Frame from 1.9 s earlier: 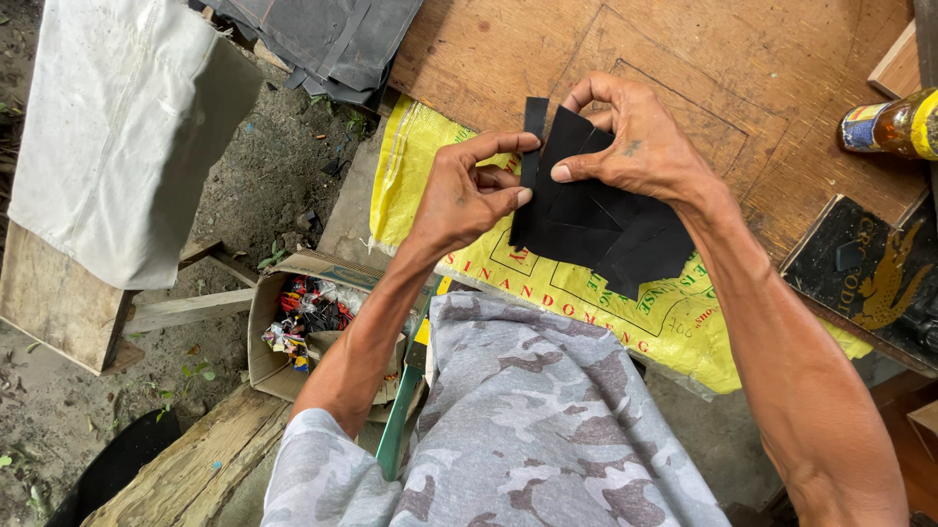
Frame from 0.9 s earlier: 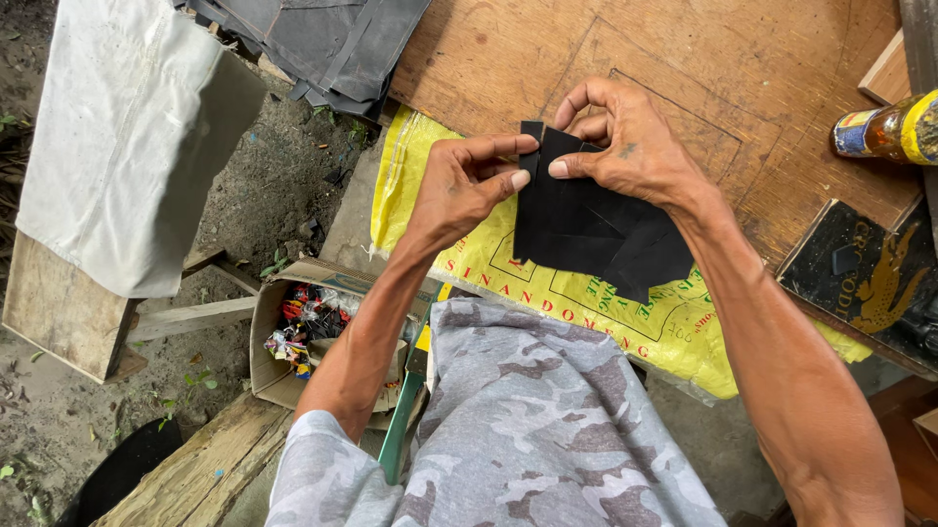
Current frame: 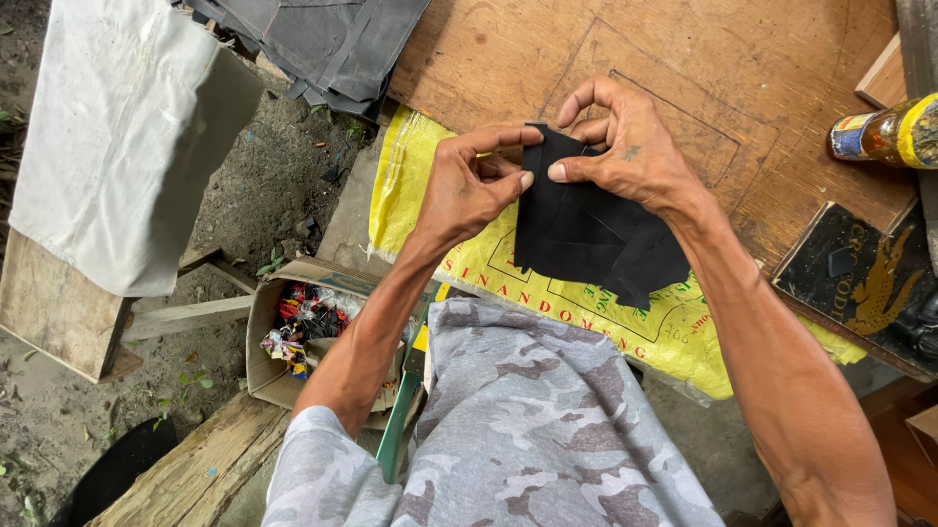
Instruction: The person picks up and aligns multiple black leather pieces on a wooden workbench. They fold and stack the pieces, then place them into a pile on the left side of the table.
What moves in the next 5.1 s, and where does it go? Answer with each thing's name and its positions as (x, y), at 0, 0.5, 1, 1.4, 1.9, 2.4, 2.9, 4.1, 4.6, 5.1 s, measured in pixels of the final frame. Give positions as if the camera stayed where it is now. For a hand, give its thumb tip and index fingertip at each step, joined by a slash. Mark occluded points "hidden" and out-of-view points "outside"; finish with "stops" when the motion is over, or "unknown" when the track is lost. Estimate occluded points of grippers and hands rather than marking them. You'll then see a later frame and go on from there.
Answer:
black leather patchwork panel: (595, 228) (592, 226) (594, 225) (592, 223) (592, 224) (594, 224) (603, 211) (720, 79) (703, 65) (687, 82)
left hand: (529, 177)/(537, 134) (534, 159)/(534, 127) (537, 156)/(533, 111) (536, 133)/(527, 101) (535, 135)/(527, 109) (541, 147)/(534, 112) (564, 122)/(555, 88) (580, 73)/outside outside unknown
right hand: (555, 173)/(568, 123) (555, 160)/(565, 126) (560, 162)/(566, 123) (560, 146)/(567, 116) (561, 144)/(574, 113) (567, 139)/(579, 100) (570, 139)/(571, 55) (609, 57)/outside (600, 33)/outside (592, 53)/outside

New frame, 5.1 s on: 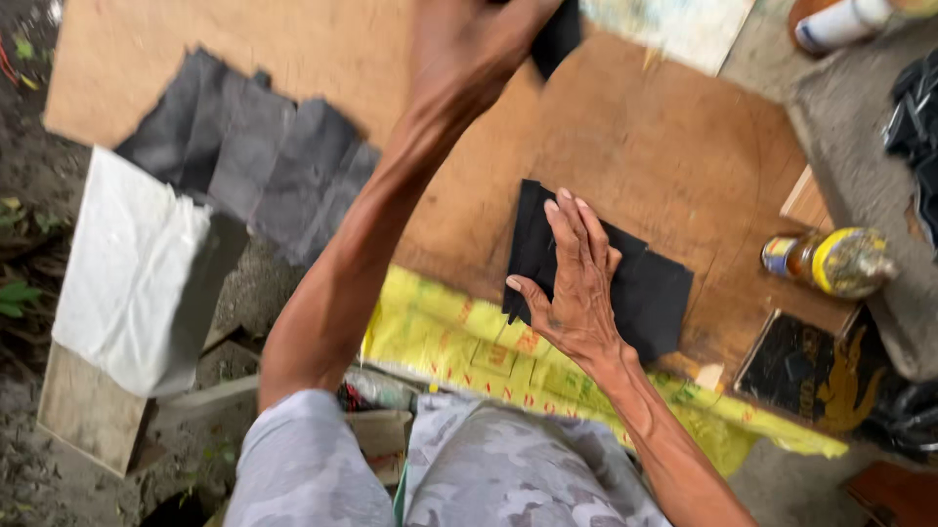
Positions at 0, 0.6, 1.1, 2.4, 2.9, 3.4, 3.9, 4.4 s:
black leather patchwork panel: (604, 278) (602, 318) (588, 350) (592, 360) stops
pointed black leather piece: (470, 109) (448, 348) (470, 354) (487, 351) stops
right hand: (518, 278)/(555, 216) (579, 434)/(562, 409) (575, 396)/(558, 398) (525, 396)/(529, 390) (525, 395)/(526, 391) (524, 395)/(533, 389) (524, 391)/(537, 385) (522, 395)/(539, 371)

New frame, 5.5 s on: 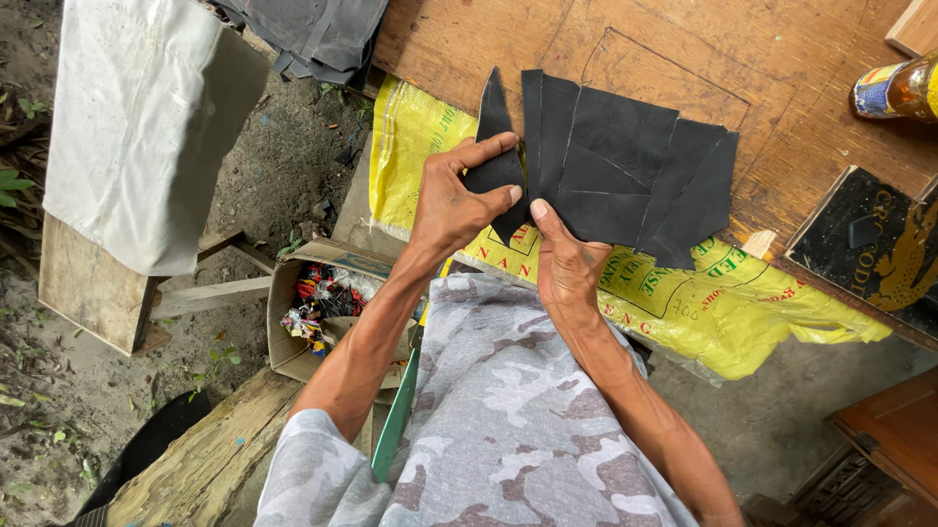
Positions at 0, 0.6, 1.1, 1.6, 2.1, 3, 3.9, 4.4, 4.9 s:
black leather patchwork panel: (623, 171) (622, 169) (622, 165) (621, 165) (623, 171) (633, 122) (628, 126) (619, 129) (630, 126)
pointed black leather piece: (498, 161) (500, 161) (497, 167) (496, 167) (504, 162) (516, 55) (514, 61) (518, 59) (522, 65)
left hand: (514, 194)/(513, 137) (515, 190)/(515, 141) (516, 191)/(511, 145) (515, 190)/(509, 147) (531, 190)/(521, 142) (528, 100)/(541, 18) (527, 99)/(534, 20) (532, 96)/(539, 13) (528, 82)/(542, 31)
right hand: (540, 211)/(565, 187) (543, 212)/(566, 190) (541, 208)/(572, 177) (537, 211)/(565, 185) (539, 206)/(563, 188) (563, 84)/(562, 39) (558, 80)/(555, 19) stops

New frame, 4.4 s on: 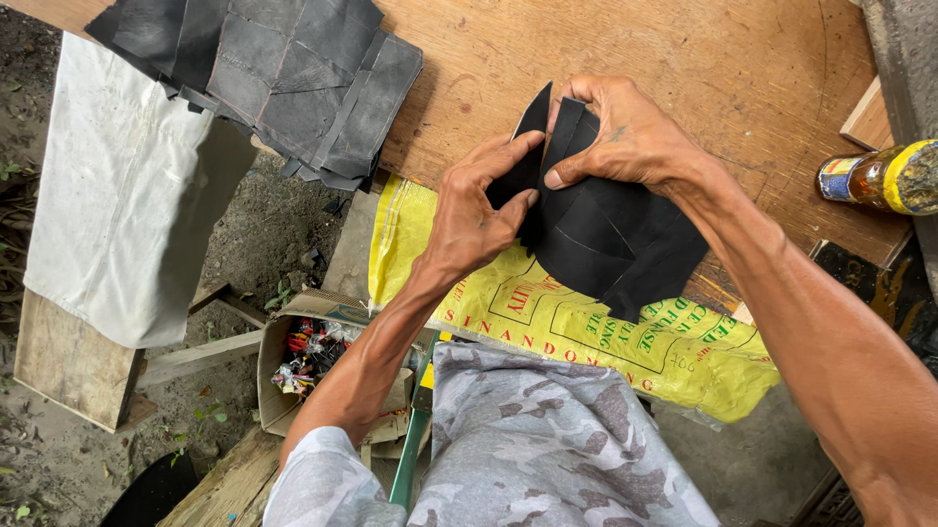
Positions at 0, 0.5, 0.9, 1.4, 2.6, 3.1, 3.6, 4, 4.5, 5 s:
black leather patchwork panel: (610, 227) (619, 226) (618, 228) (617, 238) (617, 236) (616, 240) (614, 238) (617, 240) stops
pointed black leather piece: (519, 170) (521, 171) (521, 172) (514, 193) (518, 201) (520, 200) (520, 201) (518, 204) stops
left hand: (531, 199)/(537, 134) (526, 186)/(538, 144) (529, 189)/(538, 142) (526, 182)/(531, 139) (534, 185)/(526, 139) (533, 186)/(532, 141) (534, 183)/(536, 138) (532, 168)/(534, 138) stops

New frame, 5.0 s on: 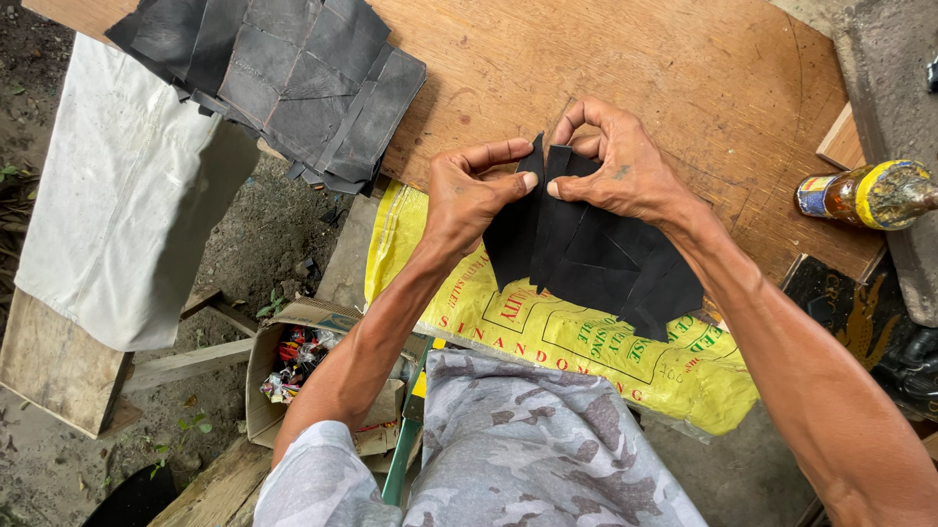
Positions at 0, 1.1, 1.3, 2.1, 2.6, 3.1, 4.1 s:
black leather patchwork panel: (611, 252) (606, 251) (607, 250) (607, 249) (603, 249) (603, 248) (671, 154)
pointed black leather piece: (514, 217) (515, 221) (517, 221) (516, 223) (515, 224) (516, 222) (546, 151)
left hand: (531, 182)/(526, 145) (533, 162)/(523, 139) (533, 161)/(521, 140) (533, 161)/(520, 138) (531, 160)/(514, 140) (528, 160)/(512, 146) (558, 100)/(536, 122)
right hand: (554, 187)/(560, 143) (554, 181)/(562, 142) (554, 180)/(563, 142) (558, 165)/(565, 142) (556, 161)/(564, 147) (555, 164)/(563, 152) (578, 130)/(579, 86)

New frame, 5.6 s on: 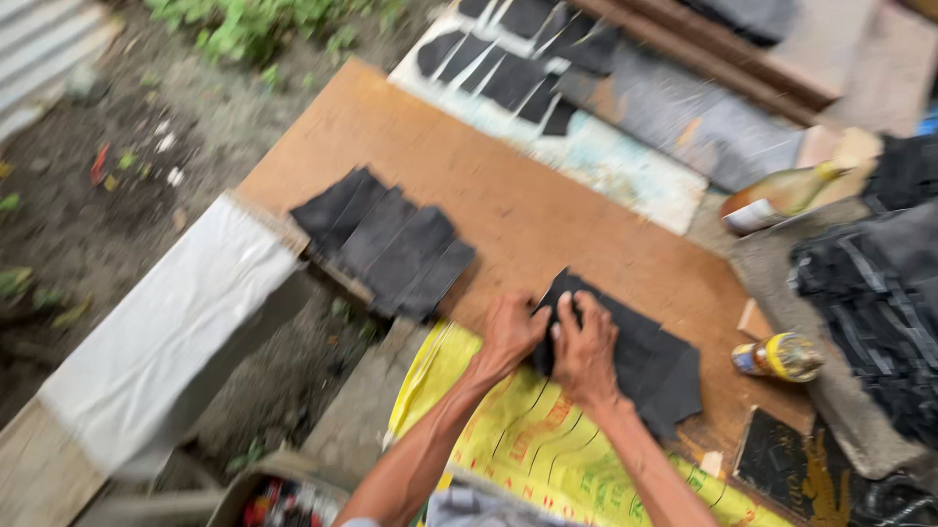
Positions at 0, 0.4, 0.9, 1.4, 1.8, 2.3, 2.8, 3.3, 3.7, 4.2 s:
black leather patchwork panel: (627, 356) (625, 334) (634, 314) (637, 306) (643, 314) stops
pointed black leather piece: (547, 328) (545, 308) (560, 278) (564, 270) (576, 277) stops
left hand: (550, 306)/(537, 312) (535, 291)/(528, 288) (594, 335)/(584, 314) (616, 342)/(620, 321) (642, 340)/(670, 310) (638, 340)/(666, 310) (639, 338)/(667, 308) (640, 337)/(668, 307) (636, 341)/(665, 310) (635, 344)/(663, 314)
right hand: (558, 320)/(566, 287) (636, 415)/(638, 411) (656, 373)/(675, 345) (652, 355)/(684, 332) (664, 339)/(702, 323) (667, 342)/(698, 326) (663, 345)/(699, 325) (649, 358)/(683, 343) (649, 362)/(682, 344) (664, 389)/(681, 368)

